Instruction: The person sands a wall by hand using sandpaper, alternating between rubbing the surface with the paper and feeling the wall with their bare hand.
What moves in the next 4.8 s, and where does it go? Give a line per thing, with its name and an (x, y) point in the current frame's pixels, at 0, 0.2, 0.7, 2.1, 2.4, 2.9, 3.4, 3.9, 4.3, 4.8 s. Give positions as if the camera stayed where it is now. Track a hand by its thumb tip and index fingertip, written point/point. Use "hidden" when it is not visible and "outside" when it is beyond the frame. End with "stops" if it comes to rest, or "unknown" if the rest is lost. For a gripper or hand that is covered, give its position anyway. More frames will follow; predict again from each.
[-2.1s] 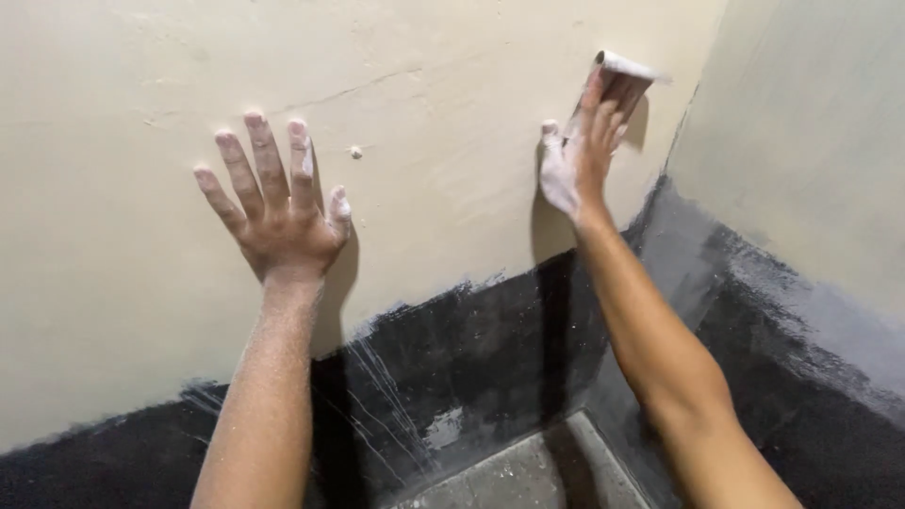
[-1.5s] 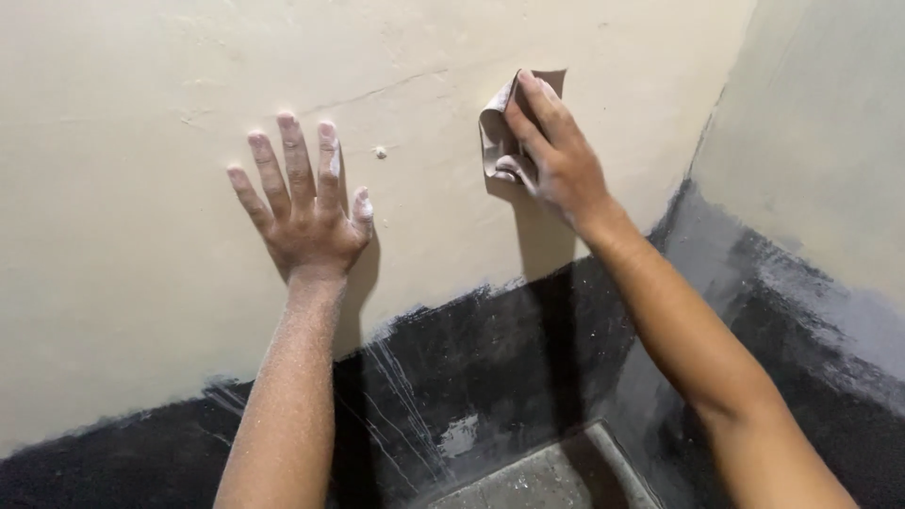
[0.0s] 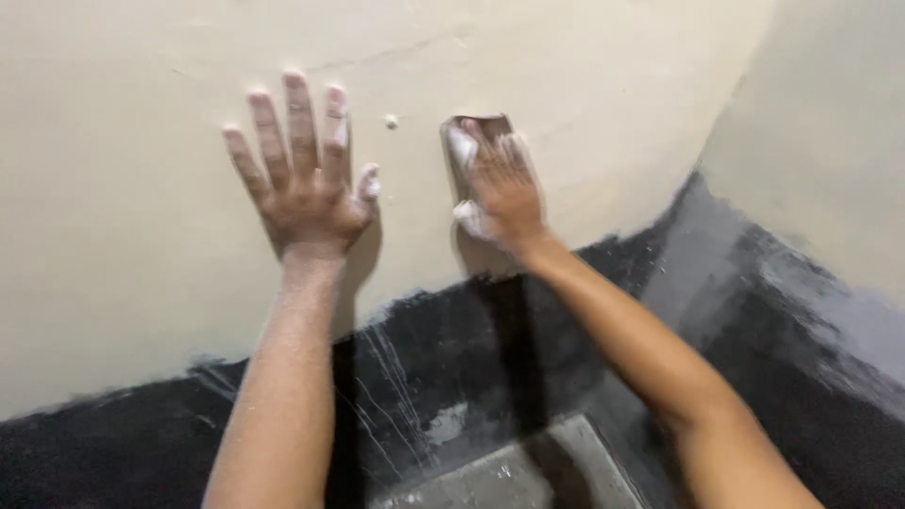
folded brown sandpaper sheet: (478, 147) (693, 65) (489, 156) (476, 117) (703, 14) (593, 50) (612, 27) (581, 4) (610, 79) (604, 158)
left hand: (370, 156)/(331, 89) (368, 149)/(330, 88) (377, 159)/(339, 91) (354, 144)/(327, 72) (330, 145)/(295, 69) (318, 133)/(271, 55) (318, 119)/(286, 35) (331, 82)/(280, 8) (355, 171)/(307, 102) (386, 243)/(359, 198)
right hand: (453, 202)/(464, 140) (573, 127)/(592, 47) (477, 183)/(459, 172) (466, 176)/(447, 134) (637, 73)/(685, 3) (577, 118)/(569, 70) (544, 100)/outside (554, 52)/outside (583, 131)/(602, 57) (579, 190)/(588, 130)

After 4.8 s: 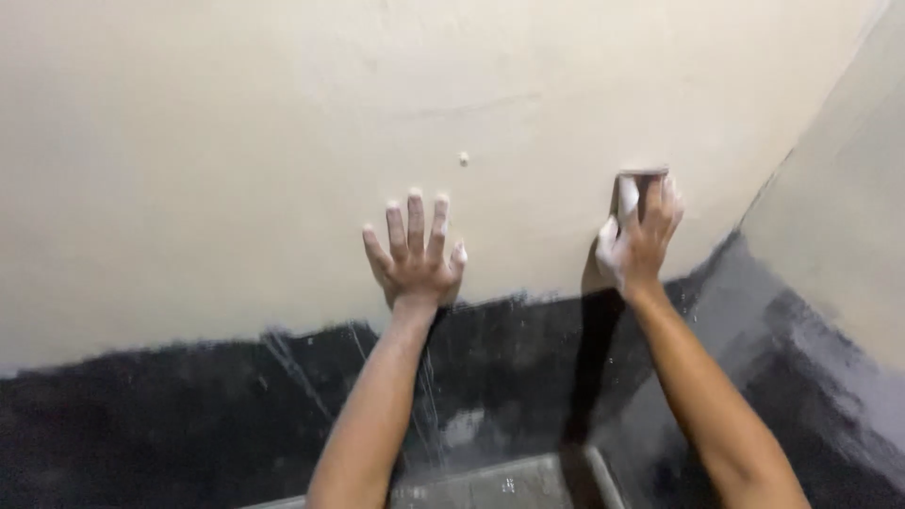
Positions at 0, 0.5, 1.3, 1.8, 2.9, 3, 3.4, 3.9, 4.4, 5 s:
folded brown sandpaper sheet: (641, 198) (661, 129) (616, 57) (650, 45) (667, 31) (576, 70) (725, 39) (754, 58) (697, 100) (666, 149)
left hand: (451, 239)/(439, 201) (442, 165)/(424, 126) (448, 111)/(428, 61) (442, 108)/(426, 63) (432, 98)/(429, 41) (429, 100)/(429, 43) (436, 97)/(429, 40) (426, 99)/(427, 42) (426, 104)/(437, 50) (426, 108)/(436, 55)
right hand: (615, 221)/(630, 173) (631, 163)/(644, 112) (585, 90)/(632, 44) (564, 101)/(585, 41) (620, 72)/(680, 35) (588, 90)/(620, 37) (647, 91)/(717, 34) (697, 80)/(751, 44) (658, 137)/(707, 94) (637, 177)/(662, 127)

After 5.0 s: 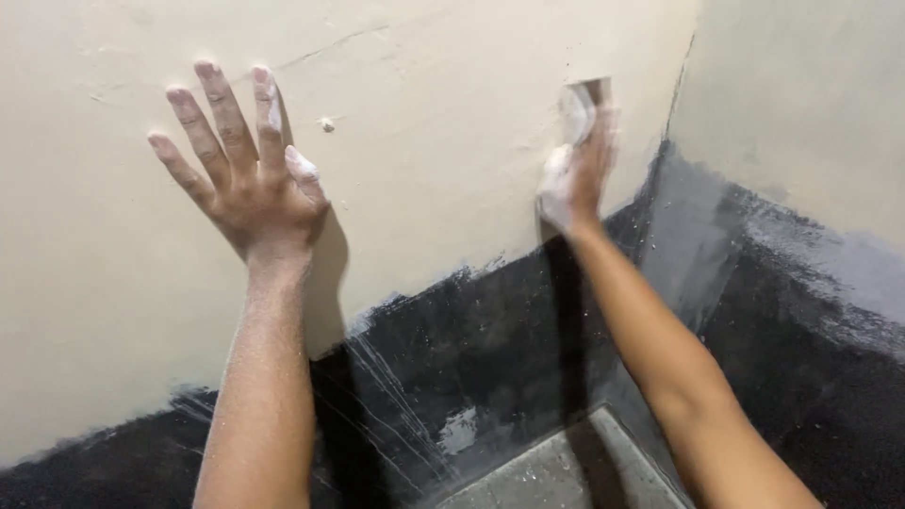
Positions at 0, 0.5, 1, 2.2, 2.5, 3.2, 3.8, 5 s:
folded brown sandpaper sheet: (585, 113) (488, 166) (427, 166) outside outside outside outside outside
left hand: (267, 144)/(253, 72) (266, 144)/(256, 76) (255, 140)/(229, 65) (230, 127)/(196, 37) (216, 119)/(182, 23) (241, 124)/(209, 51) (243, 125)/(221, 53) (248, 153)/(234, 106)
right hand: (564, 154)/(573, 89) (501, 197)/(465, 157) (429, 211)/(414, 164) (450, 67)/outside (473, 35)/outside (499, 58)/outside outside (520, 29)/outside

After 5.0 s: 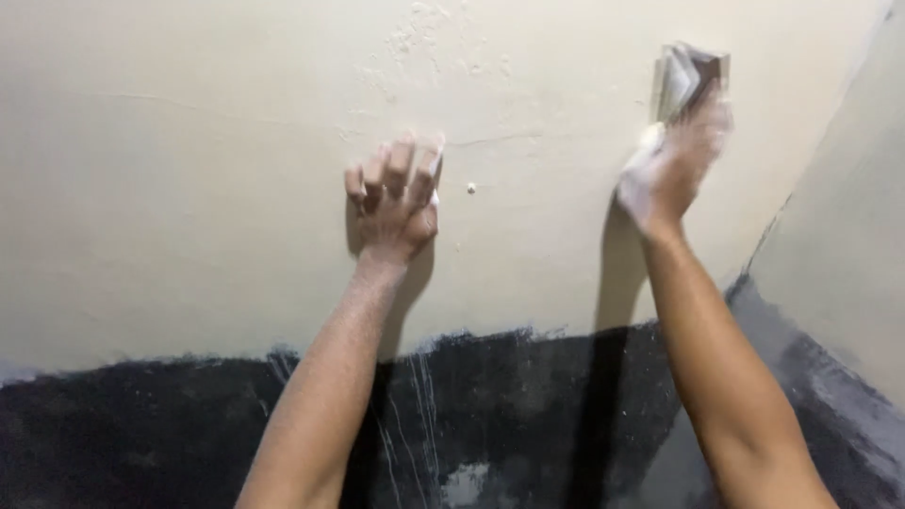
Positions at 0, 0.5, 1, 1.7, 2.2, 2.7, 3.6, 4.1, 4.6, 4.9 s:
folded brown sandpaper sheet: (690, 85) (659, 113) (642, 139) (640, 162) (640, 163) (639, 166) (575, 197) (580, 193) (570, 177) (692, 158)
left hand: (417, 179)/(428, 148) (417, 182)/(421, 144) (422, 164)/(427, 123) (427, 183)/(434, 140) unknown
right hand: (642, 147)/(679, 83) (621, 155)/(659, 113) (607, 171)/(662, 129) (602, 195)/(640, 142) (600, 196)/(639, 143) (600, 199)/(637, 143) (561, 222)/(593, 172) (562, 220)/(582, 175) (544, 214)/(581, 174) (651, 180)/(717, 151)

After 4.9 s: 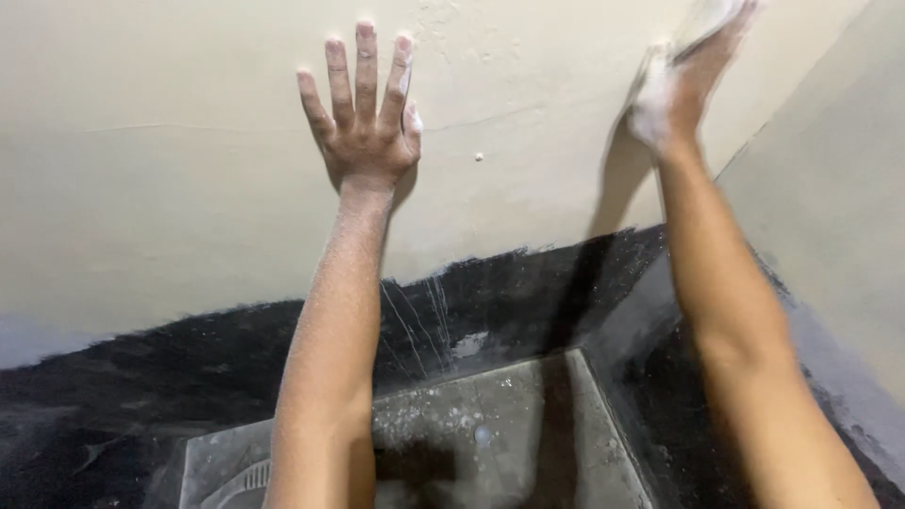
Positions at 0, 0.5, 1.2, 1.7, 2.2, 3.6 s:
folded brown sandpaper sheet: (707, 25) (539, 79) (605, 74) (543, 76) (720, 74) (669, 133)
left hand: (388, 103)/(402, 51) (378, 109)/(400, 52) (374, 130)/(361, 91) (395, 124)/(371, 63) (391, 120)/(366, 62) (384, 132)/(356, 76)
right hand: (654, 55)/(739, 15) (492, 141)/(538, 70) (561, 122)/(633, 59) (468, 142)/(538, 66) (654, 76)/(752, 38) (607, 153)/(696, 118)

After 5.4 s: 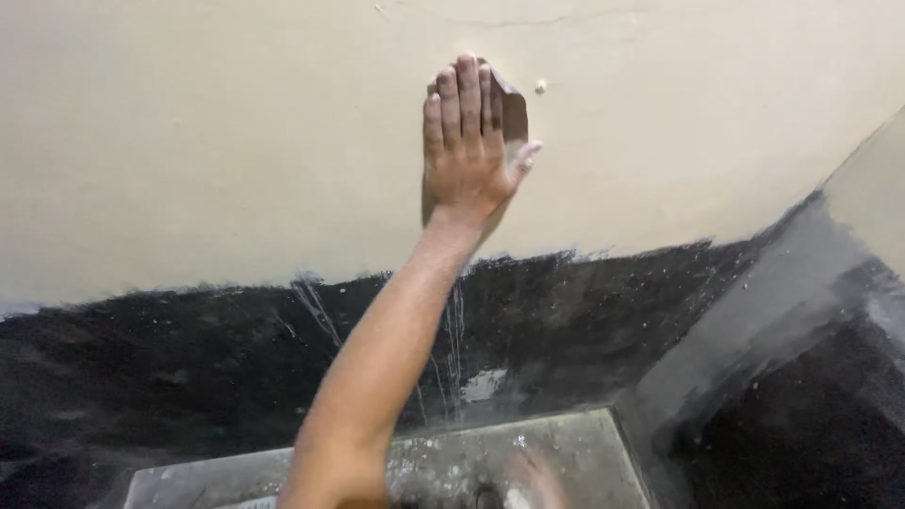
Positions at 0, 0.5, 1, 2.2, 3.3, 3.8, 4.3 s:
folded brown sandpaper sheet: (484, 107) (317, 83) (463, 99) (349, 68) (266, 45) (280, 34) (389, 17)
left hand: (541, 139)/(472, 80) (365, 103)/(281, 41) (491, 155)/(483, 93) (416, 109)/(388, 52) (328, 81)/(255, 6) (339, 62)/outside (391, 78)/(372, 8)
right hand: outside/(529, 465) (593, 104)/(628, 37) (621, 99)/(635, 32) (627, 86)/(649, 14) (568, 80)/(607, 5) (581, 77)/(609, 1) (580, 68)/outside

